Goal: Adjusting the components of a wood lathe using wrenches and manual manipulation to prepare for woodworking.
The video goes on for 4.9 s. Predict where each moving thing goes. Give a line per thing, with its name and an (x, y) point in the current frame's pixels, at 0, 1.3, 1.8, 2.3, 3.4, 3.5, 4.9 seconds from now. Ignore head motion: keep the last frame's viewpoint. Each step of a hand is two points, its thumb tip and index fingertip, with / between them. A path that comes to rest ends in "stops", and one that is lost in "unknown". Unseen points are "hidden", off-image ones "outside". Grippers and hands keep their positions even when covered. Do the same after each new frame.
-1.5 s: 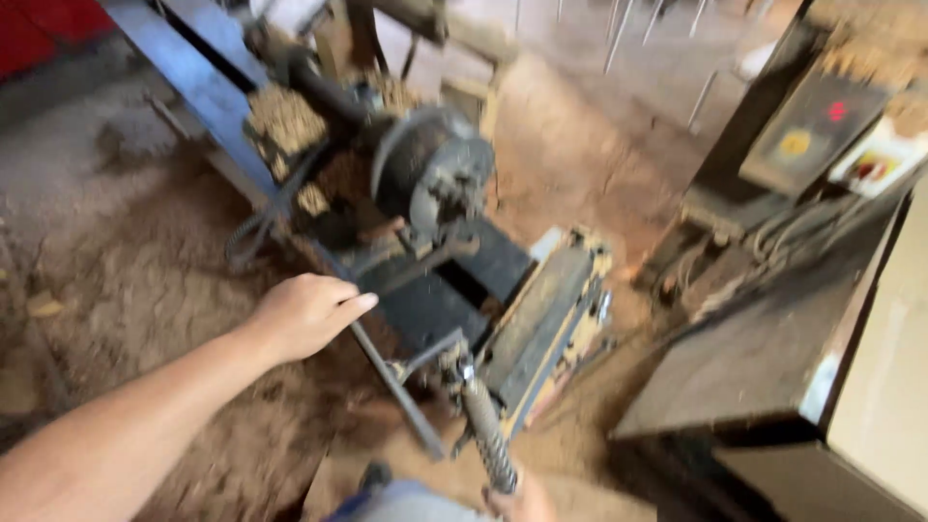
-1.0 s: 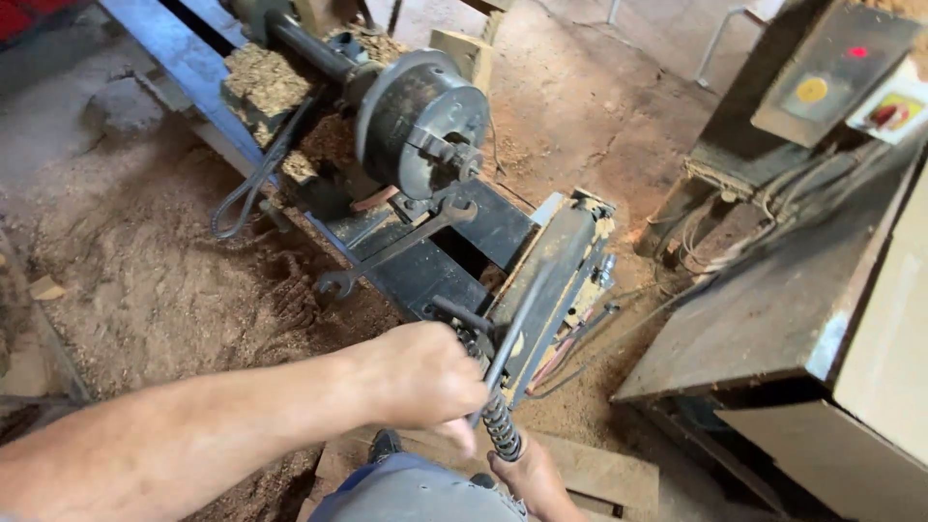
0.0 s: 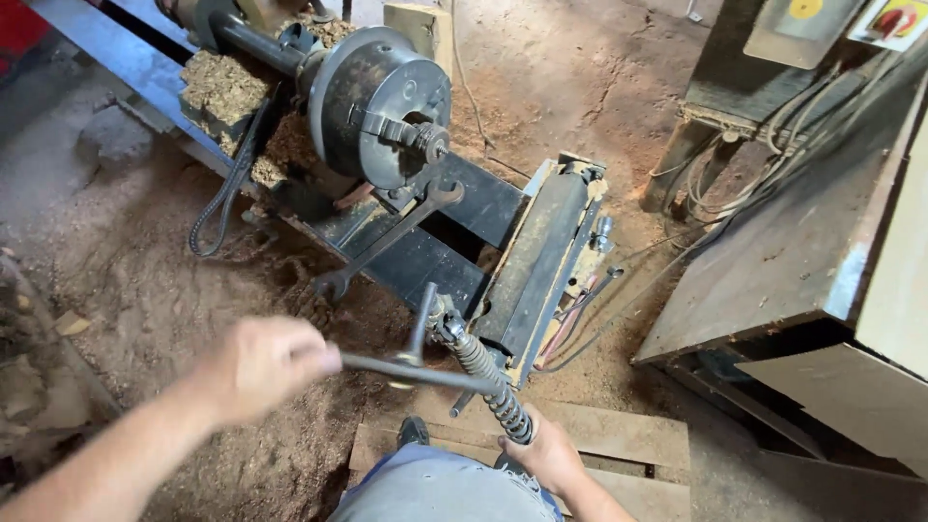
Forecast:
T-shaped metal tool rest with threaded bolt: (410, 373) (368, 255) (428, 408) (473, 405) (452, 409) (432, 411) outside
metal rod with coil spring and nut: (490, 380) (471, 361) (462, 365) (452, 357) (481, 495) (478, 505) hidden
left hand: (335, 355)/(316, 376) (446, 192)/(420, 221) (333, 457)/(313, 436) (417, 362)/(417, 308) (411, 438)/(436, 386) (404, 443)/(429, 401) outside
right hand: (502, 441)/(510, 425) (452, 388)/(481, 356) (448, 383)/(467, 373) (455, 357)/(471, 340) outside/(482, 484) outside/(473, 491) unknown

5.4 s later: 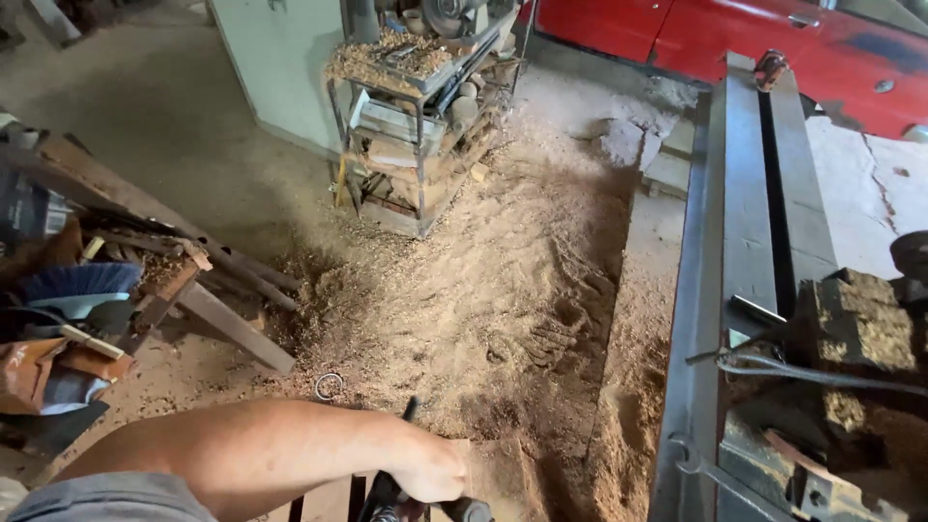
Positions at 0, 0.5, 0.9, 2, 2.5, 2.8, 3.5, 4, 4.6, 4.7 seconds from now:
T-shaped metal tool rest with threaded bolt: (394, 471) (330, 436) (247, 382) (321, 295) (396, 288) (398, 287) (385, 280) (381, 265) (400, 317) (401, 313)
metal rod with coil spring and nut: hidden (444, 462) (335, 369) (377, 293) (430, 286) (427, 284) (425, 301) (444, 334) (449, 322) (449, 317)
left hand: (438, 502)/(415, 499) (396, 432)/(359, 410) (330, 335)/(318, 397) (298, 256)/(345, 276) (401, 282)/(389, 276) (391, 319)/(408, 281) (382, 293)/(390, 275) (387, 250)/(396, 253) (374, 281)/(383, 307) (389, 288)/(407, 315)

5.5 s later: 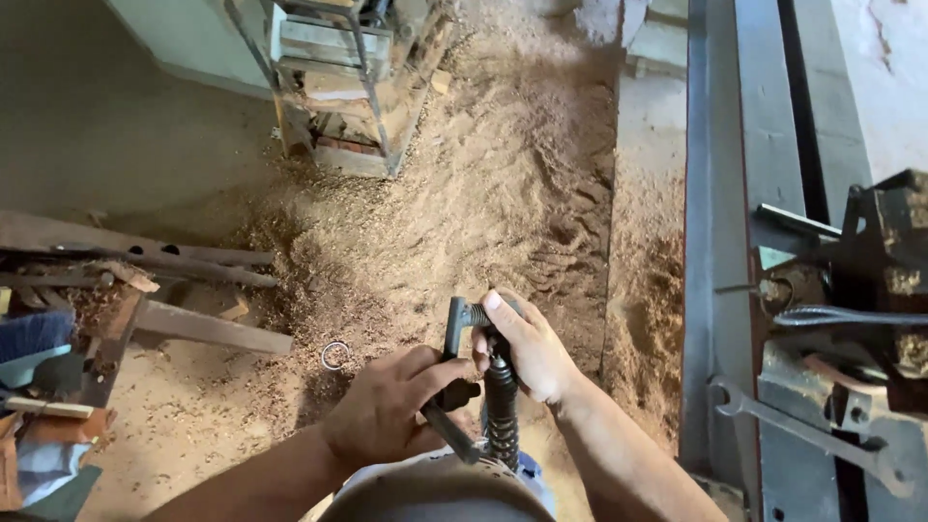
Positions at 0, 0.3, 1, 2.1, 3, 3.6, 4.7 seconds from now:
T-shaped metal tool rest with threaded bolt: (450, 391) (465, 377) (448, 344) (436, 351) (379, 380) (359, 449) (375, 365)
metal rod with coil spring and nut: (500, 394) (504, 405) (504, 420) (489, 416) (503, 450) (485, 454) (462, 432)
left hand: (465, 426)/(472, 371) (461, 392)/(472, 382) (460, 353)/(453, 389) (443, 342)/(452, 354) (399, 344)/(393, 290) (352, 483)/(374, 433) (374, 358)/(376, 297)
right hand: (487, 295)/(482, 320) (495, 314)/(480, 338) (487, 402)/(463, 377) (456, 427)/(450, 406) (483, 398)/(458, 383) (454, 412)/(439, 417) (434, 415)/(424, 398)

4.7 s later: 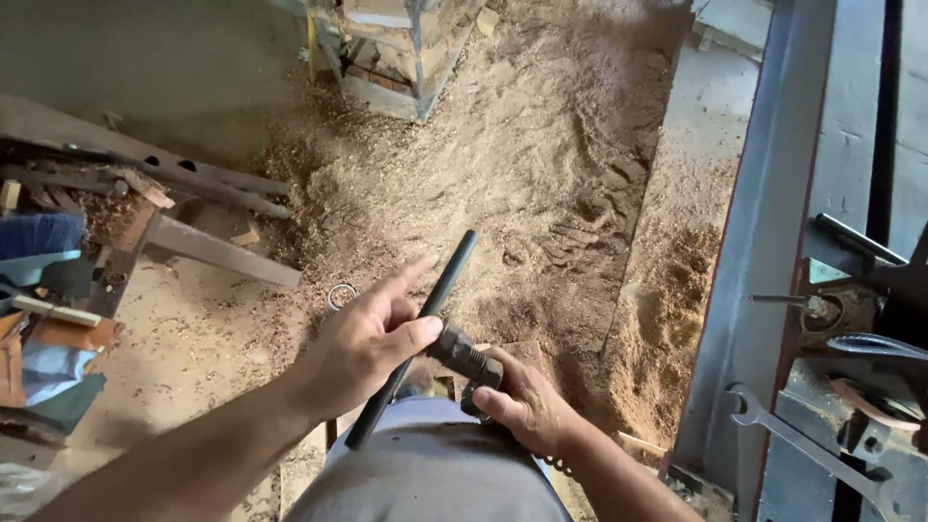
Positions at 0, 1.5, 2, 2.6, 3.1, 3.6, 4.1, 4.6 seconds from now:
T-shaped metal tool rest with threaded bolt: (425, 331) (433, 322) (400, 361) (384, 387) (407, 391) (413, 399) (434, 391) (410, 358)
metal rod with coil spring and nut: (500, 410) (491, 407) (496, 402) (483, 398) (493, 401) (498, 396) (514, 411) (510, 366)
left hand: (431, 325)/(431, 254) (444, 297)/(429, 323) (419, 330)/(415, 374) (404, 366)/(392, 334) (407, 395)/(434, 400) (440, 392)/(443, 405) (483, 414)/(489, 405) (457, 382)/(454, 377)
right hand: (477, 391)/(459, 366) (488, 417)/(469, 390) (493, 408)/(464, 375) (466, 392)/(460, 371) (470, 395)/(464, 374) (477, 412)/(473, 374) (502, 451)/(467, 390) (499, 389)/(510, 353)

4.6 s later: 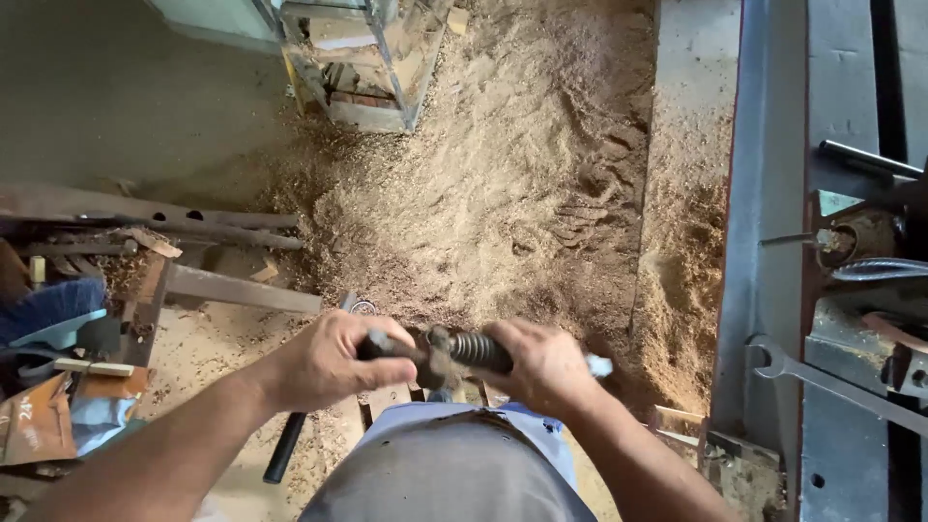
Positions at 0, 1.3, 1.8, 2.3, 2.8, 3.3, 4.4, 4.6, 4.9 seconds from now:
T-shaped metal tool rest with threaded bolt: (362, 355) (278, 350) (302, 397) (300, 388) (263, 352) (307, 400) (322, 404) (338, 390) (331, 400)
metal rod with coil spring and nut: (486, 351) (486, 408) (480, 418) (511, 346) (502, 388) (483, 441) (488, 441) (494, 402) (521, 374)
left hand: (410, 372)/(413, 368) (357, 377)/(364, 354) (361, 437)/(379, 428) (379, 416)/(383, 385) (364, 426)/(379, 387) (373, 455)/(362, 432) (388, 439)/(397, 425) (376, 423)/(406, 421) (386, 391)/(400, 391)
right hand: (478, 375)/(484, 338) (486, 456)/(477, 414) (475, 468)/(469, 432) (506, 364)/(521, 320) (485, 429)/(487, 370) (470, 461)/(455, 411) (467, 479)/(491, 471) (472, 422)/(466, 378) (495, 373)/(482, 346)

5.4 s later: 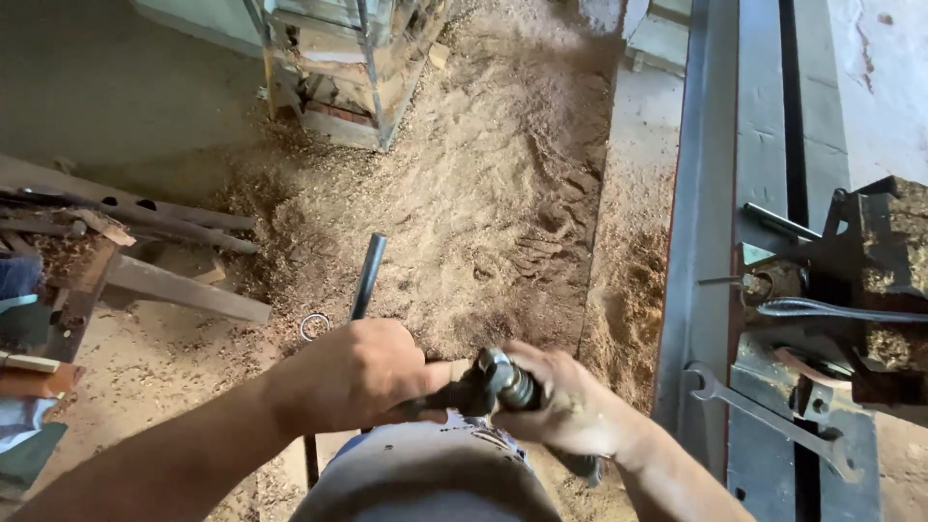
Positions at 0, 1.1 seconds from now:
T-shaped metal tool rest with threaded bolt: (370, 341) (379, 374)
metal rod with coil spring and nut: (522, 391) (478, 411)
left hand: (452, 406)/(458, 392) (433, 408)/(437, 385)
right hand: (489, 418)/(483, 397) (479, 442)/(460, 399)

